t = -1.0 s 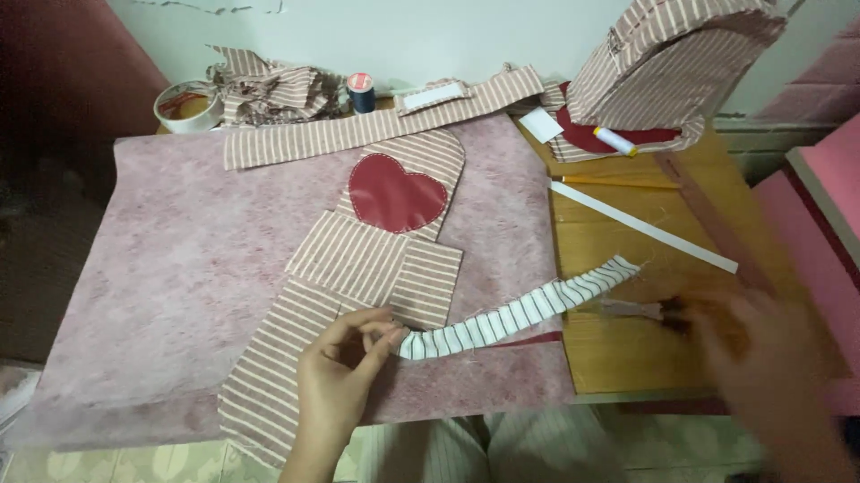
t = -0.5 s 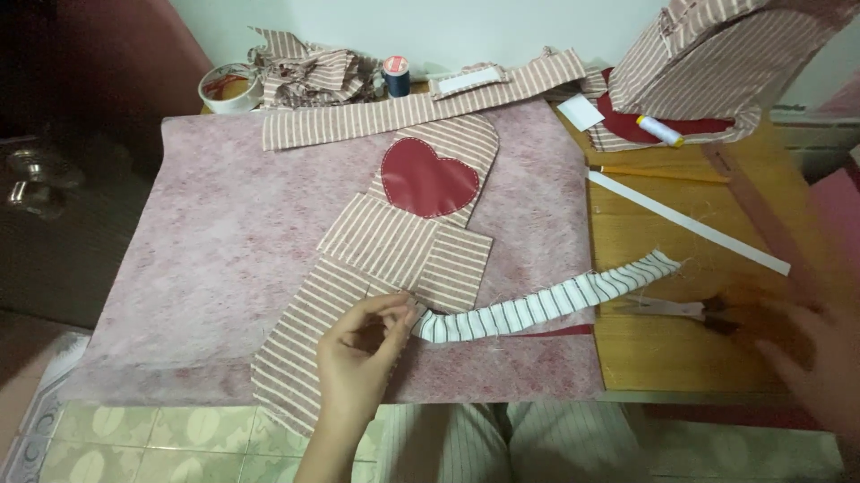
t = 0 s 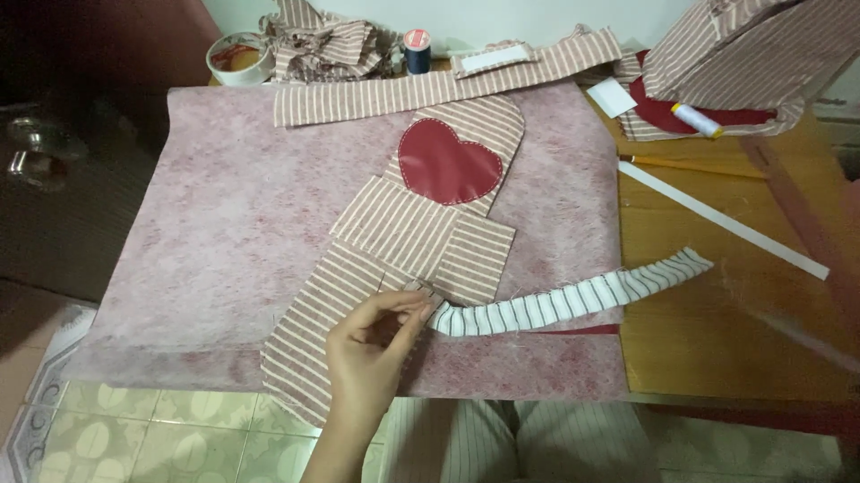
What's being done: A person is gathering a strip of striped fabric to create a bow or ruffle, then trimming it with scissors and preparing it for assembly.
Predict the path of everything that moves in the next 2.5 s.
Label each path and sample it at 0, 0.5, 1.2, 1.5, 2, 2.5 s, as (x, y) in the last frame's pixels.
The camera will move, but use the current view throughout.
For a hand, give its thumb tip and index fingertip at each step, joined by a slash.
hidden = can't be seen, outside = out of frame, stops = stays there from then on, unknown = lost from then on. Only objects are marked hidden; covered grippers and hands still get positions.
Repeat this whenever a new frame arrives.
white fabric strip with dark stripes: (564, 302) (549, 304) (545, 300) (546, 309) (546, 309) (579, 305)
orange-handled scissors: (643, 364) (515, 427) (487, 391) (514, 400) (827, 372) (783, 347)
left hand: (429, 314)/(425, 297) (425, 323)/(417, 305) (428, 323)/(420, 305) (407, 319)/(401, 308) (357, 385)/(351, 325) (421, 298)/(421, 291)

